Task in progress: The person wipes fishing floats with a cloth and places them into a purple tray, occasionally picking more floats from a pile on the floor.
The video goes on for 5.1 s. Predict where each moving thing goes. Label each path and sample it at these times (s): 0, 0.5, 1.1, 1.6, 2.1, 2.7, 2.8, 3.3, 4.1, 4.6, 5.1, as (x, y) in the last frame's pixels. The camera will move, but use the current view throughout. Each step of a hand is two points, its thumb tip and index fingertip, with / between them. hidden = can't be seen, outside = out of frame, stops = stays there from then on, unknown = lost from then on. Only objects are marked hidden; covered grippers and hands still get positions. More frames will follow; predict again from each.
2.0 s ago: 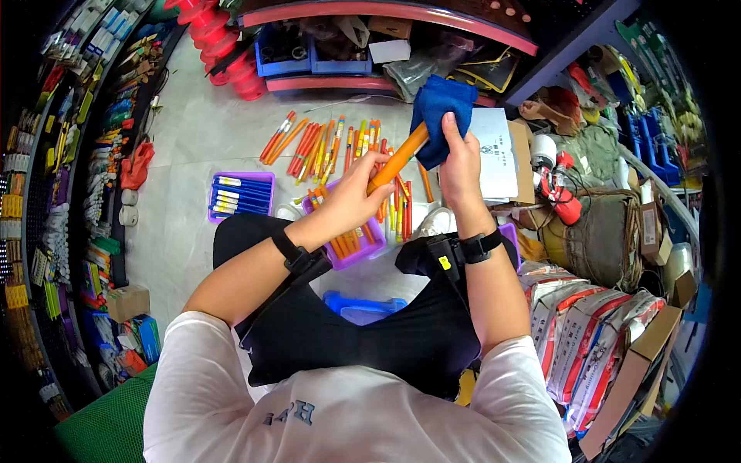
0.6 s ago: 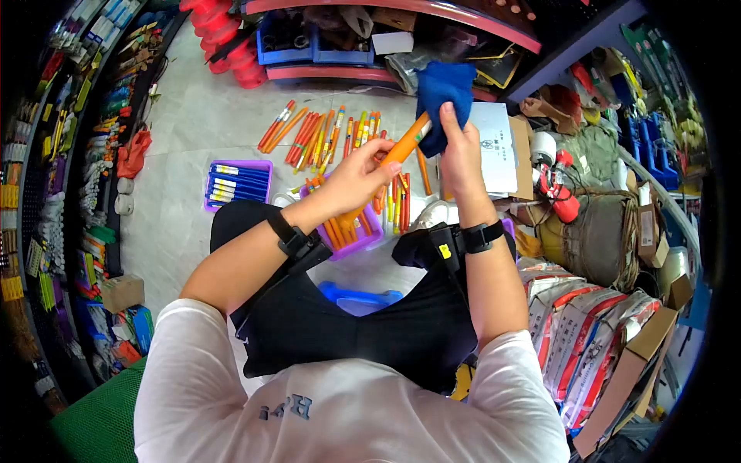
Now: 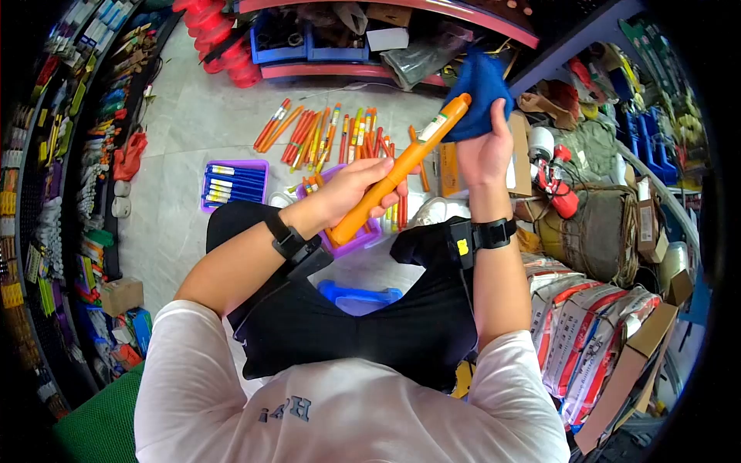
blue cloth: (479, 93) (470, 97) (457, 94) (399, 106) (391, 110) (376, 159) (390, 153) (468, 101) (411, 98) (444, 94) (480, 104)
long orange float tube: (401, 169) (403, 168) (405, 156) (392, 134) (392, 138) (393, 181) (399, 166) (380, 100) (398, 128) (411, 138) (423, 141)
left hand: (389, 157)/(414, 169) (394, 156)/(415, 165) (398, 162)/(412, 175) (392, 159)/(397, 170) (393, 173)/(384, 162) (342, 162)/(357, 108) (348, 159)/(358, 121) (368, 146)/(364, 140) (397, 174)/(392, 172) (405, 178)/(400, 176) (399, 182)/(393, 175)
right hand: (505, 97)/(480, 75) (491, 97)/(470, 84) (469, 98)/(453, 86) (406, 116)/(392, 128) (391, 124)/(383, 133) (403, 144)/(377, 154) (424, 128)/(387, 143) (504, 102)/(473, 79) (404, 120)/(398, 110) (439, 106)/(423, 109) (498, 99)/(476, 89)

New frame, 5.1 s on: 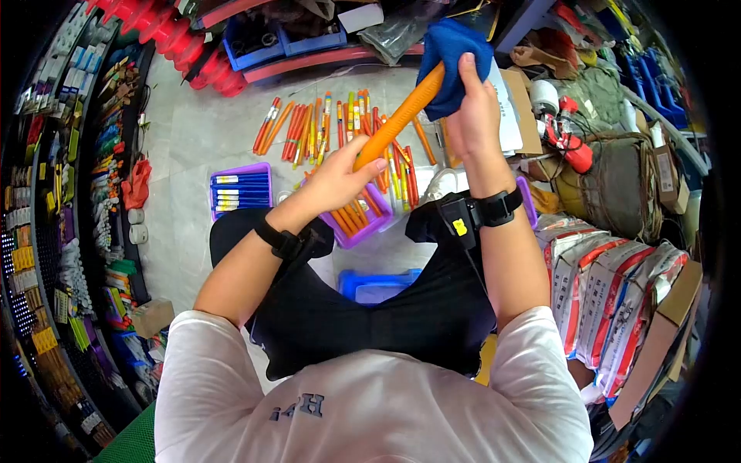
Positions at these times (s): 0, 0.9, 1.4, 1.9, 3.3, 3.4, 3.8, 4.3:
blue cloth: (454, 63) (446, 54) (462, 69) (462, 71) (425, 72) (422, 73) (421, 72) (425, 64)
long orange float tube: (403, 116) (376, 104) (251, 85) (353, 194) (357, 189) stops
left hand: (384, 163)/(379, 157) (351, 146)/(346, 127) (227, 104)/(226, 92) (337, 183)/(343, 178) (341, 191)/(345, 185) (341, 190)/(346, 185) (340, 192)/(346, 183) (340, 191)/(353, 180)
right hand: (472, 54)/(446, 48) (466, 46)/(443, 39) (492, 56)/(470, 38) (495, 60)/(469, 41) (449, 53)/(426, 44) (445, 52)/(422, 43) (446, 52)/(419, 45) (456, 49)/(428, 39)

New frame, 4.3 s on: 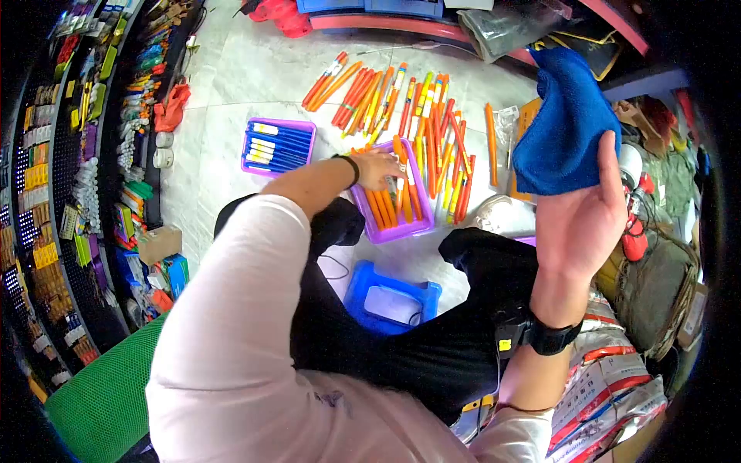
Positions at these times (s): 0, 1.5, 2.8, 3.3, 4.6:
blue cloth: (565, 127) (553, 132) (618, 177) (624, 202) (581, 145)
orange float tube with white and yellow label: (491, 144) (491, 144) (491, 144) (487, 134) (399, 174)
left hand: (385, 186)/(404, 179) (381, 140)/(380, 137) (480, 179)/(480, 173) (495, 163)/(490, 156) (411, 191)/(403, 177)
right hand: (616, 137)/(583, 92) (603, 135)/(569, 91) (648, 197)/(633, 158) (652, 221)/(639, 203) (631, 160)/(604, 102)

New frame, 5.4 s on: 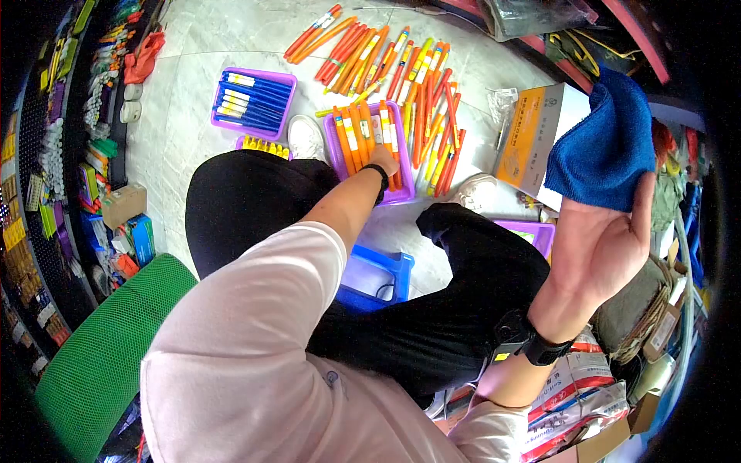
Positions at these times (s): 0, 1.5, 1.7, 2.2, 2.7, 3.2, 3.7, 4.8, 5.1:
blue cloth: hidden (614, 166) (608, 169) (663, 199) (602, 148) (611, 162) (621, 153) (544, 88) (624, 145)
orange float tube with white and yellow label: (387, 139) outside (193, 202) (519, 242) (498, 206) (507, 218) (507, 182) (479, 182) (502, 243)
left hand: (391, 162)/(385, 151) (201, 19)/(201, 4) (238, 263)/(259, 162) (480, 242)/(461, 207) (463, 209)/(447, 179) (467, 219)/(452, 188) (462, 199)/(446, 166) (456, 182)/(444, 152) (459, 193)/(472, 206)

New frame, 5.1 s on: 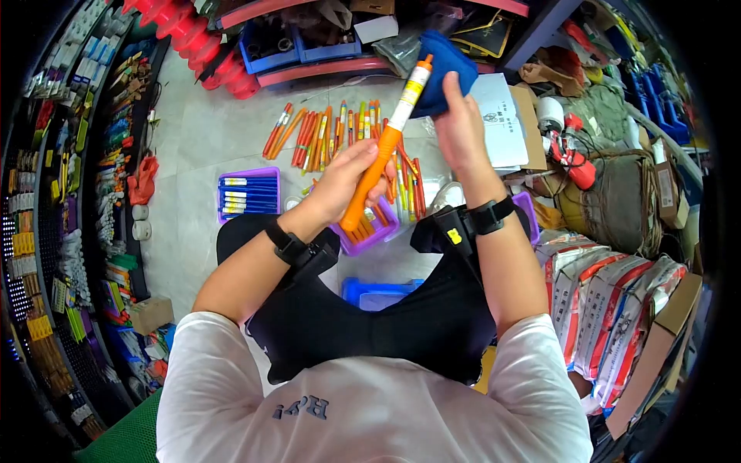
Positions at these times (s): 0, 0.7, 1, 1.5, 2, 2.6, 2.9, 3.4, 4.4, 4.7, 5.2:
blue cloth: (446, 72) (386, 81) (377, 94) (387, 97) (389, 101) (378, 125) (377, 153) (448, 77) (385, 106) (448, 72) (402, 82)
orange float tube with white and yellow label: (389, 141) (368, 148) (364, 126) (385, 125) (385, 130) (385, 132) (385, 156) (372, 117) (378, 128) (389, 132) (351, 115)
left hand: (372, 145)/(388, 154) (358, 133)/(381, 140) (367, 133)/(368, 120) (391, 157)/(390, 162) (387, 161)/(384, 165) (321, 123)/(331, 144) (355, 164)/(366, 118) (373, 155)/(365, 147) (382, 155)/(372, 144) (391, 158)/(381, 141) (342, 131)/(345, 122)
right hand: (453, 71)/(429, 73) (385, 108)/(375, 113) (382, 109)/(365, 120) (392, 101)/(378, 109) (390, 100)/(377, 108) (392, 114)/(374, 125) (398, 125)/(375, 138) (474, 74)/(446, 59) (386, 112)/(374, 118) (458, 73)/(437, 74) (422, 78)/(393, 73)

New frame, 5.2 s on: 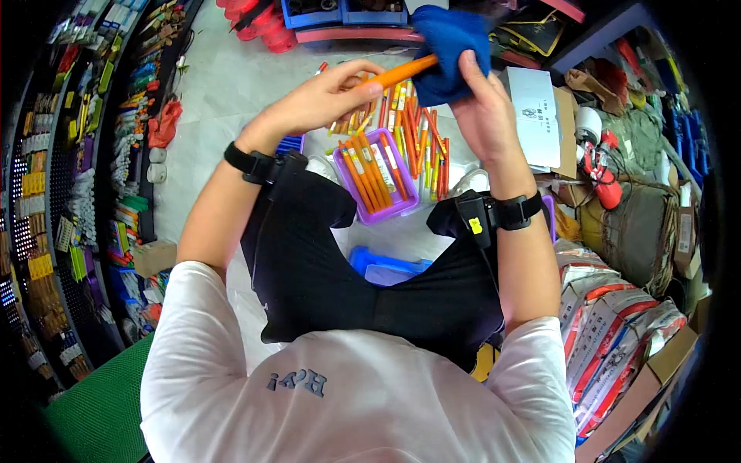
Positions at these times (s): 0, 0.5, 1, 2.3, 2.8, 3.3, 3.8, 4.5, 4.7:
blue cloth: (452, 52) (537, 70) (530, 70) (524, 75) (530, 84) (534, 88) (536, 91) (530, 89) (530, 86)
orange float tube with white and yellow label: (391, 78) (352, 41) (380, 167) hidden hidden hidden hidden hidden hidden
orange float tube with white label: hidden hidden (427, 143) (427, 143) (427, 143) (427, 143) (427, 143) (434, 138) (439, 131)
red float tube: (434, 131) (434, 131) (434, 131) (434, 131) (421, 114) stops
left hand: (379, 92)/(384, 84) (343, 40)/(350, 36) (377, 176)/(379, 176) (401, 131)/(398, 129) (432, 137)/(427, 132) (412, 116)/(407, 118) (428, 143)/(426, 144) (434, 140)/(431, 140) (441, 133)/(435, 131)
right hand: (473, 52)/(443, 42) (569, 75)/(548, 49) (568, 70)/(542, 47) (555, 73)/(535, 56) (558, 79)/(541, 68) (564, 89)/(543, 68) (566, 93)/(544, 71) (555, 83)/(537, 68) (557, 84)/(535, 67)

